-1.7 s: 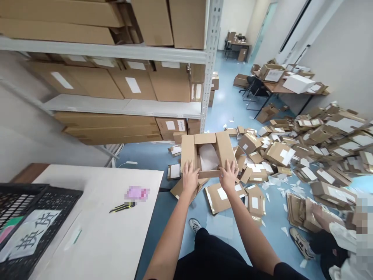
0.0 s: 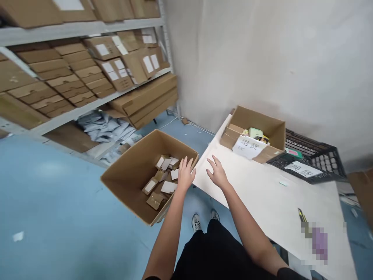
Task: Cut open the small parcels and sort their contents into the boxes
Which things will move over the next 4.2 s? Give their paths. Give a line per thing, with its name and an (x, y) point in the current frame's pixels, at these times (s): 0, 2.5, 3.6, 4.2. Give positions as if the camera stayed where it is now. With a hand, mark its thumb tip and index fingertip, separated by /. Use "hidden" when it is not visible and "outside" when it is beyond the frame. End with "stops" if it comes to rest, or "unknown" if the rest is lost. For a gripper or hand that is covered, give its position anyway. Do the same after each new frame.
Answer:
small taped cardboard parcel: hidden (157, 181) (251, 177) (255, 173)
left hand: (194, 169)/(193, 158) (160, 189)/(157, 183) (245, 184)/(247, 173) (245, 186)/(247, 172)

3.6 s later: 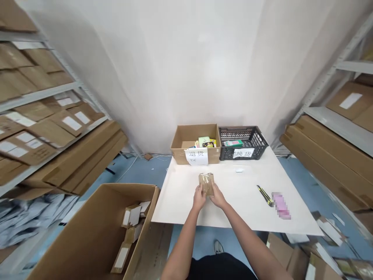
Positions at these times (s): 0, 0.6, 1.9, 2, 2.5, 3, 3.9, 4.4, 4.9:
small taped cardboard parcel: (206, 184) (210, 178) (218, 184) (217, 184) (219, 182) (217, 184) (218, 185) (217, 188) (218, 189)
yellow and black utility knife: (266, 196) (266, 196) (262, 188) (261, 190) (225, 176) (221, 182) (235, 189) (233, 182) (230, 190)
left hand: (203, 194)/(202, 182) (206, 195)/(203, 181) (215, 192)/(212, 176) (215, 192)/(212, 176) (216, 194)/(214, 177) (218, 194)/(214, 176) (220, 193)/(214, 181) (217, 196)/(220, 187) (218, 197)/(221, 189)
right hand: (211, 196)/(210, 179) (218, 193)/(216, 182) (263, 195)/(262, 189) (264, 196)/(263, 190) (226, 180)/(226, 173) (222, 187)/(219, 181) (229, 190)/(238, 187) (234, 184)/(233, 177) (232, 198)/(230, 191)

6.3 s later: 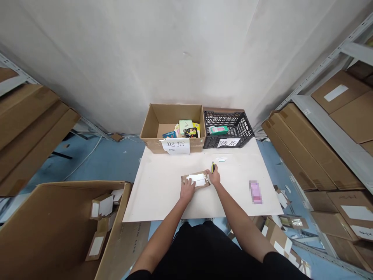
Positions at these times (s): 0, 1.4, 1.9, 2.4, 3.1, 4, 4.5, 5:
small taped cardboard parcel: (196, 180) (205, 181) (186, 180) (177, 180) (181, 178) (185, 178) (189, 178) (192, 180)
yellow and black utility knife: (213, 168) (218, 174) (206, 185) (186, 187) (185, 173) (192, 187) (208, 187) (205, 181)
left hand: (194, 190)/(195, 182) (199, 190)/(199, 183) (181, 186)/(179, 180) (166, 188)/(167, 180) (183, 187)/(180, 174) (183, 186)/(179, 174) (190, 187)/(184, 180) (189, 188)/(191, 180)
right hand: (208, 171)/(215, 165) (213, 172)/(214, 175) (207, 178)/(204, 182) (184, 181)/(184, 182) (185, 177)/(185, 170) (193, 194)/(190, 187) (208, 192)/(208, 183) (207, 187)/(206, 177)

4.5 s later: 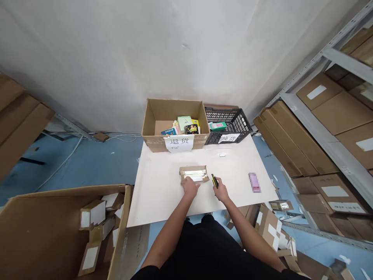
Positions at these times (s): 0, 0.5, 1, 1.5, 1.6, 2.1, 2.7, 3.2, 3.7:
small taped cardboard parcel: (194, 174) (198, 176) (200, 177) (203, 178) (202, 177) (199, 178) (194, 181) (193, 179) hidden
yellow and black utility knife: (215, 181) (212, 175) (214, 181) (219, 182) (217, 182) (213, 172) (215, 166) (208, 179) (209, 182)
left hand: (197, 183)/(189, 177) (196, 184)/(196, 176) (196, 183)/(197, 176) (196, 180)/(197, 172) (194, 179)/(194, 172) (192, 188)/(197, 177) (195, 188)/(199, 180) (196, 187)/(198, 179) unknown
right hand: (216, 186)/(215, 177) (214, 181)/(211, 172) (214, 190)/(213, 178) (217, 185)/(222, 178) (212, 184)/(220, 178) (206, 177)/(214, 169) (214, 170)/(217, 164) (211, 185)/(207, 177) (213, 190)/(209, 181)

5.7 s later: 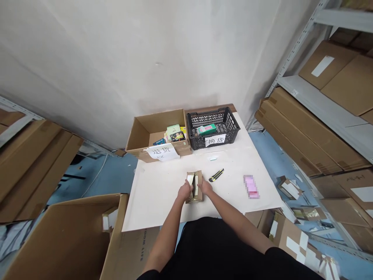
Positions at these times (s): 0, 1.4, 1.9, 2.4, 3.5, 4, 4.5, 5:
small taped cardboard parcel: (195, 187) (195, 186) (196, 185) (196, 186) (195, 187) (194, 186) (193, 184) (189, 175)
item in translucent white wrapping: hidden (194, 188) (194, 188) (194, 188) (194, 188) (194, 188) (194, 188) (188, 177)
left hand: (191, 186)/(187, 180) (192, 191)/(191, 183) (192, 190)/(190, 182) (184, 190)/(180, 186) (199, 206)/(195, 197) (198, 202)/(194, 202) (196, 200)/(193, 201) (191, 190)/(188, 192)

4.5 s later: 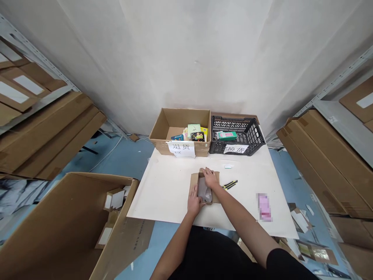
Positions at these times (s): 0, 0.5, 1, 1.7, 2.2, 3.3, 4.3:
small taped cardboard parcel: (204, 187) (202, 177) (202, 176) (200, 176) (179, 177) (174, 176) (174, 176)
item in translucent white wrapping: (204, 191) (199, 179) (201, 181) (201, 180) (208, 182) (202, 185) (206, 192)
left hand: (205, 205)/(202, 204) (202, 193)/(198, 194) (202, 194)/(199, 194) (201, 192)/(198, 192) (180, 192)/(178, 193) (195, 188)/(194, 189) (183, 198)/(184, 199)
right hand: (207, 179)/(202, 169) (199, 183)/(198, 174) (200, 187)/(198, 172) (201, 175)/(198, 170) (209, 174)/(205, 167) (208, 203)/(205, 190) (220, 203)/(222, 191)

